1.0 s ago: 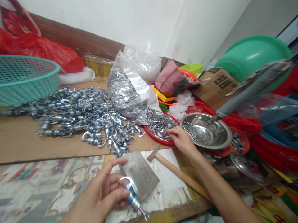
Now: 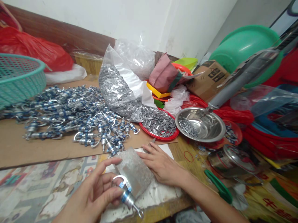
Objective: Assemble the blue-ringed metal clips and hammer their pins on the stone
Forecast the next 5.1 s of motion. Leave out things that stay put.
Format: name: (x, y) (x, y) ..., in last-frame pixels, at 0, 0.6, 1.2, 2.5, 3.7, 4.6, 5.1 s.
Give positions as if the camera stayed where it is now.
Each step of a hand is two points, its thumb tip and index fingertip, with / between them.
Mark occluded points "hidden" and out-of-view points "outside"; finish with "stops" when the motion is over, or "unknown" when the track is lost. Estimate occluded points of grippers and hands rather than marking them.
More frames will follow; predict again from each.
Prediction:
blue-ringed metal clip: (127, 197) (128, 197) (128, 198) (128, 197) (127, 198) (130, 183) (132, 186)
wooden-handled hammer: (175, 164) (175, 164) (175, 164) (176, 168) (171, 198) (172, 175) (172, 175)
left hand: (124, 181)/(121, 161) (124, 183)/(120, 160) (124, 182)/(122, 159) (123, 185)/(123, 161) (124, 184)/(123, 160) (124, 179)/(126, 183) (124, 186)/(130, 186)
right hand: (147, 166)/(136, 160) (157, 179)/(154, 185) (158, 167)/(154, 170) (164, 158)/(162, 151) (173, 197)/(153, 176) (157, 130)/(156, 127) (161, 125)/(159, 123)

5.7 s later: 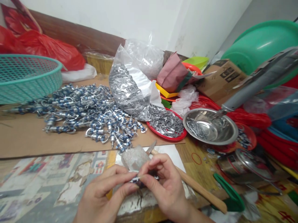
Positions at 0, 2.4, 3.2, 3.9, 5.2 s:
blue-ringed metal clip: (141, 180) (134, 190) stops
wooden-handled hammer: (183, 175) (183, 175) (183, 175) (183, 175) (181, 188)
left hand: (133, 183)/(140, 175) (132, 174)/(122, 151) (132, 180)/(135, 169) (132, 179)/(128, 154) (132, 179)/(126, 154)
right hand: (142, 176)/(149, 169) (164, 125)/(163, 123) (145, 198)/(133, 188) (140, 171)/(134, 174) (188, 196)/(171, 176)

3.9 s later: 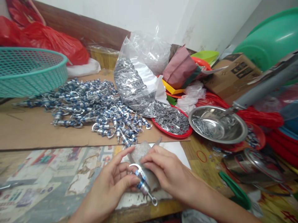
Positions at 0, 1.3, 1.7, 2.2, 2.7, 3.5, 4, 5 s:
blue-ringed metal clip: (143, 185) (143, 187) (143, 187) (150, 177) (149, 178) (150, 181) (144, 181) (143, 183)
wooden-handled hammer: (188, 170) (191, 184) (187, 182) (185, 166) stops
left hand: (139, 173)/(134, 149) (139, 173)/(132, 149) (139, 171)/(133, 149) (142, 175)/(145, 177) (140, 177)/(144, 163) (142, 178)/(147, 180) (147, 183)/(138, 161) (143, 176)/(132, 150)
right hand: (147, 166)/(141, 169) (197, 192)/(181, 172) (184, 183)/(170, 165) (171, 125)/(170, 122) (160, 147)/(155, 149) (163, 199)/(149, 193) (150, 177)/(147, 175) (161, 138)/(157, 138)

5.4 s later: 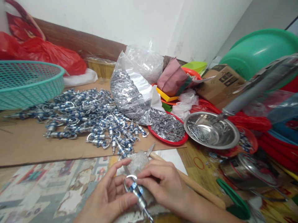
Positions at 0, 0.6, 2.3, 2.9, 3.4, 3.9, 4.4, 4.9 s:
blue-ringed metal clip: (138, 195) (134, 190) outside stops
blue-ringed metal clip: (100, 144) (100, 144) (100, 144) (110, 147) (135, 191) (138, 195) (140, 195) (142, 205)
left hand: (137, 189)/(130, 161) (139, 190)/(132, 162) (78, 161)/(89, 148) (112, 154)/(111, 137) (136, 195)/(138, 187) (133, 200)/(143, 195) (134, 200)/(142, 202) (134, 207)/(146, 210)
right hand: (140, 178)/(137, 182) (141, 185)/(133, 188) (174, 153)/(169, 152) (169, 127)/(169, 129) (140, 184)/(138, 193) (137, 208)/(137, 196) (150, 206)/(144, 207) outside/(143, 218)

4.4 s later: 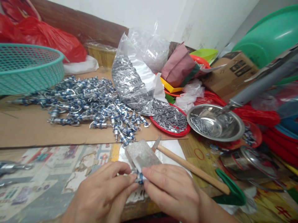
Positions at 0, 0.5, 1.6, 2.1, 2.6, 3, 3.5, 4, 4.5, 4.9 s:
blue-ringed metal clip: (141, 178) (142, 186) (137, 179) (140, 182) (141, 181) (140, 182) (139, 182) (140, 183) (143, 180) (145, 180)
wooden-handled hammer: (186, 165) (186, 165) (186, 165) (186, 165) (186, 165) (186, 165) (186, 165) (187, 182) (185, 163) (185, 165)
left hand: (135, 183)/(143, 184) (134, 188)/(146, 191) (135, 176)/(124, 152) (137, 173)/(129, 147) (138, 172)/(128, 146) (138, 171)/(128, 146) (137, 171)/(127, 147) (139, 170)/(128, 146) (137, 173)/(140, 177) (137, 177)/(142, 181)
right hand: (150, 188)/(144, 189) (145, 202)/(143, 198) (141, 183)/(140, 178) (171, 121)/(170, 121) (146, 171)/(140, 173) (134, 170)/(132, 173) (171, 157)/(169, 153) (179, 182)/(157, 164) (166, 147)/(162, 143) (166, 119)/(167, 117)

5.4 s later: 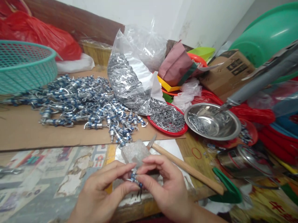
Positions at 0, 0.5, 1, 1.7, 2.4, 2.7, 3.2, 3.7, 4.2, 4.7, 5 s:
blue-ringed metal clip: (136, 178) (139, 186) (133, 185) (135, 186) (135, 187) (135, 186) (135, 186) (135, 186) (138, 183) (141, 181) (136, 175)
wooden-handled hammer: (182, 165) (182, 165) (182, 165) (182, 165) (182, 165) (182, 165) (183, 164) (185, 186) (180, 165) stops
left hand: (135, 181)/(139, 168) (131, 183)/(134, 184) (137, 188)/(129, 165) (133, 175)/(127, 146) (133, 176)/(127, 146) (134, 176)/(127, 146) (133, 175)/(127, 147) (136, 176)/(126, 146) (134, 180)/(133, 183) (131, 181)/(139, 180) (131, 179)/(131, 161)
right hand: (139, 180)/(141, 166) (146, 200)/(137, 198) (141, 200)/(135, 192) (169, 121)/(169, 119) (131, 177)/(127, 180) (132, 174)/(124, 178) (175, 161)/(172, 159) (185, 193)/(164, 171) (165, 152)/(162, 146) (170, 123)/(166, 119) (142, 172)/(133, 172)

